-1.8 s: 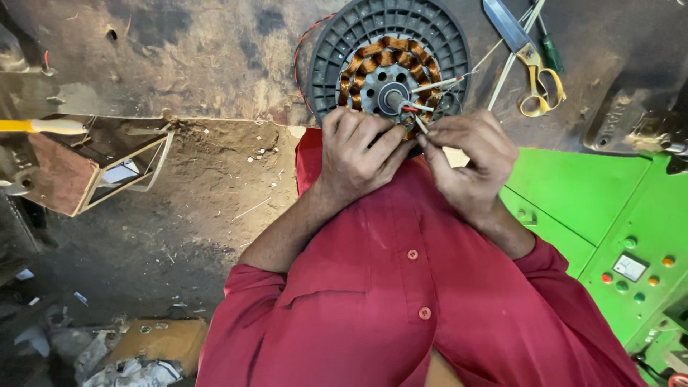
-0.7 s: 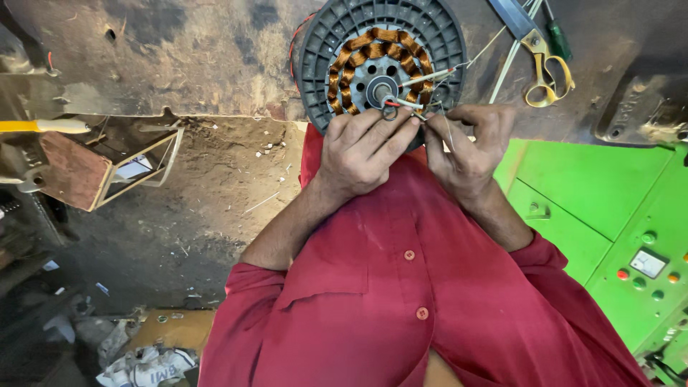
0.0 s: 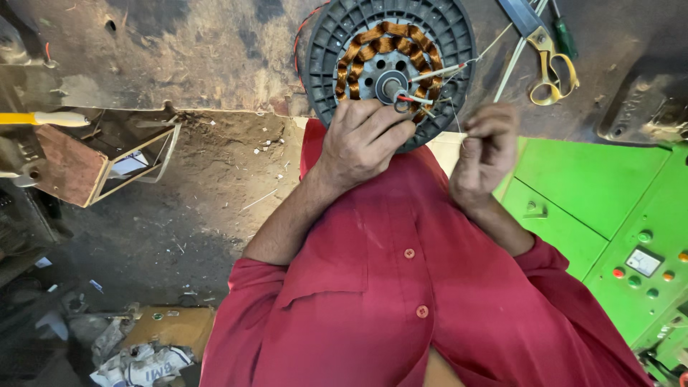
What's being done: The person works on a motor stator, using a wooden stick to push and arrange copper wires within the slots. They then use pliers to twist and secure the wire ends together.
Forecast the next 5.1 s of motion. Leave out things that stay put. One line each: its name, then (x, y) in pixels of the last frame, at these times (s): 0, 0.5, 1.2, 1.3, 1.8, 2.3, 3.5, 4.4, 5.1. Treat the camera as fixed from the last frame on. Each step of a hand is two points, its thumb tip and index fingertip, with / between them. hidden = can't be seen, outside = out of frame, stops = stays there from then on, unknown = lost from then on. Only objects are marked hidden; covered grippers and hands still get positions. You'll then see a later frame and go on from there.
left hand: (404, 131)/(412, 127) (408, 131)/(422, 111) (405, 133)/(425, 120) (407, 131)/(425, 119) (423, 126)/(428, 117) (414, 129)/(428, 115) (410, 123)/(426, 114) (419, 128)/(428, 114) (417, 132)/(427, 118)
right hand: (462, 133)/(468, 133) (433, 131)/(439, 131) (433, 130)/(444, 130) (437, 127)/(447, 129) (431, 130)/(442, 127) (438, 112)/(444, 111) (450, 112)/(462, 108) (441, 122)/(443, 118) (453, 118)/(463, 109)

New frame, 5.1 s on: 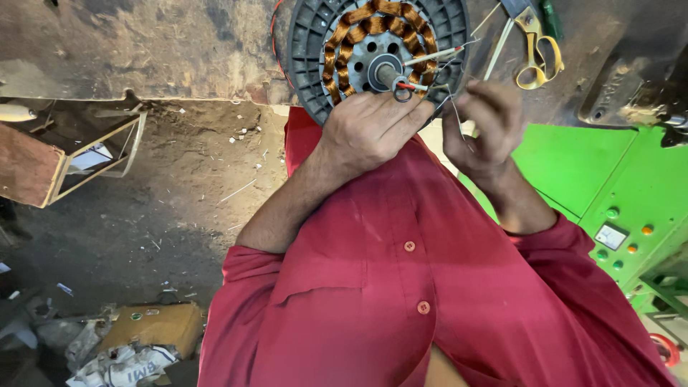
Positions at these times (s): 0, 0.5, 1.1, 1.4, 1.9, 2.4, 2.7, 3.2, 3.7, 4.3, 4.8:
right hand: (452, 102)/(464, 92) (435, 116)/(439, 114) (447, 113)/(443, 118) (437, 114)/(449, 111) (443, 109)/(445, 110) (441, 118)/(446, 117) (445, 112)/(438, 117) (451, 115)/(440, 122) (435, 117)/(449, 106) (440, 122)/(443, 121) (451, 120)/(448, 121)

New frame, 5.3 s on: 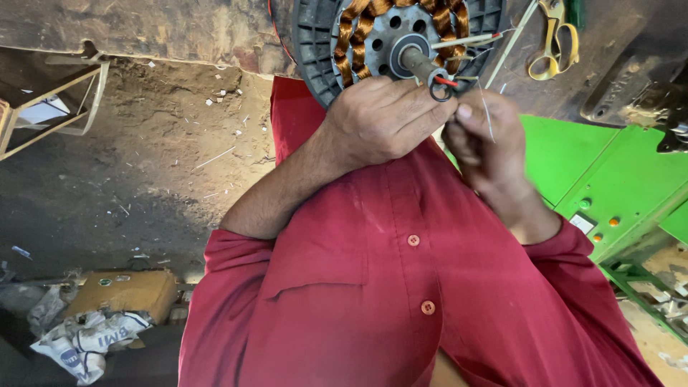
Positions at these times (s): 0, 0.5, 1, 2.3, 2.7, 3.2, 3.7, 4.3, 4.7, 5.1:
thin stator wire ends: (459, 101) (460, 101) (457, 104) (458, 103) (456, 104) (458, 107) (457, 108) (458, 114) (458, 111) (474, 108)
right hand: (457, 108)/(454, 115) (471, 105)/(458, 119) (462, 113)/(472, 105) (454, 106)/(466, 104) (459, 111)/(458, 109) (456, 109)/(468, 111) (451, 116)/(473, 117) (441, 131)/(460, 111) (460, 124)/(464, 128) (549, 181)/(543, 178)

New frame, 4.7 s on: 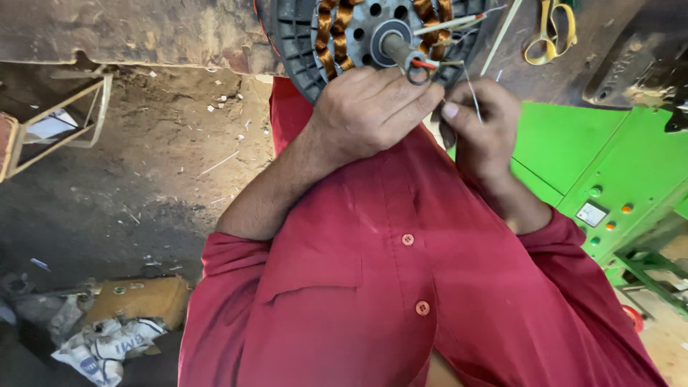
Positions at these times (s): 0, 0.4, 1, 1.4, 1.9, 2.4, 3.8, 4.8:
thin stator wire ends: (444, 98) (457, 93) (449, 53) (439, 60) (455, 72) (470, 63) (469, 51) (471, 58)
left hand: (416, 99)/(437, 85) (417, 100)/(437, 89) (391, 75)/(381, 50) (396, 121)/(388, 104) (449, 89)/(455, 73) (452, 73)/(465, 57) (451, 76)/(461, 56) (435, 86)/(459, 66)
right hand: (448, 111)/(453, 115) (540, 164)/(535, 162) (500, 40)/(506, 32) (458, 68)/(461, 59) (455, 81)/(460, 68) (474, 65)/(483, 47) (482, 38)/(488, 36) (494, 48)/(502, 43)

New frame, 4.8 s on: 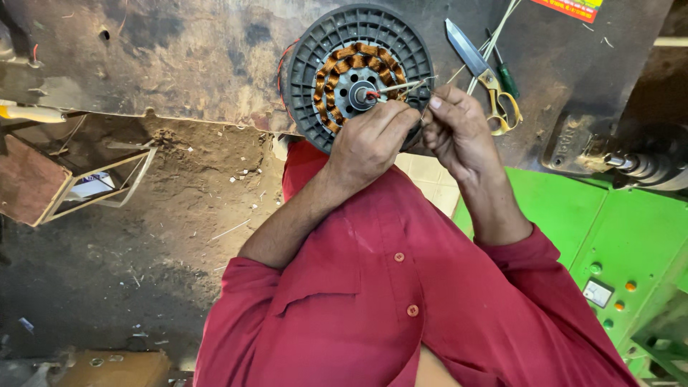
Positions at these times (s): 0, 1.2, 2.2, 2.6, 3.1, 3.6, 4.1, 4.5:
thin stator wire ends: (425, 111) (422, 116) (418, 118) (419, 118) (424, 124) stops
right hand: (441, 107)/(446, 103) (423, 115)/(429, 113) (428, 122)/(422, 123) (416, 131)/(424, 125) (431, 117)/(441, 118) (417, 140)/(418, 132) (419, 134)/(421, 129) (423, 130)/(427, 138)

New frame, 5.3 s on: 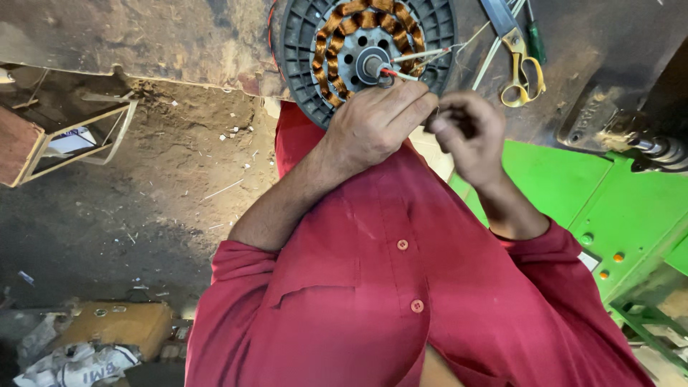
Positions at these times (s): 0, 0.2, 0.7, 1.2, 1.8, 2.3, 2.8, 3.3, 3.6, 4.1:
gold-handled scissors: (514, 41) (514, 41) (514, 41) (514, 41) (514, 41) (514, 41) (514, 41) (514, 41) (511, 40) (502, 68)
thin stator wire ends: (439, 106) (438, 105) (445, 102) (437, 119) (434, 120) (433, 118) (432, 119) (459, 108) (457, 107) (443, 105)
left hand: (414, 115)/(430, 93) (417, 117)/(435, 96) (418, 113)/(435, 96) (420, 112)/(436, 97) (424, 116)/(435, 104) (419, 119)/(434, 109) (419, 115)/(431, 107) (426, 117)/(434, 105) (434, 117)/(435, 104) (429, 113)/(431, 103)
right hand: (434, 116)/(438, 108) (438, 112)/(443, 109) (456, 106)/(454, 91) (439, 123)/(443, 119) (433, 117)/(438, 116) (430, 123)/(436, 121) (429, 125)/(435, 121) (480, 100)/(486, 98) (509, 107)/(519, 70) (489, 115)/(496, 111)

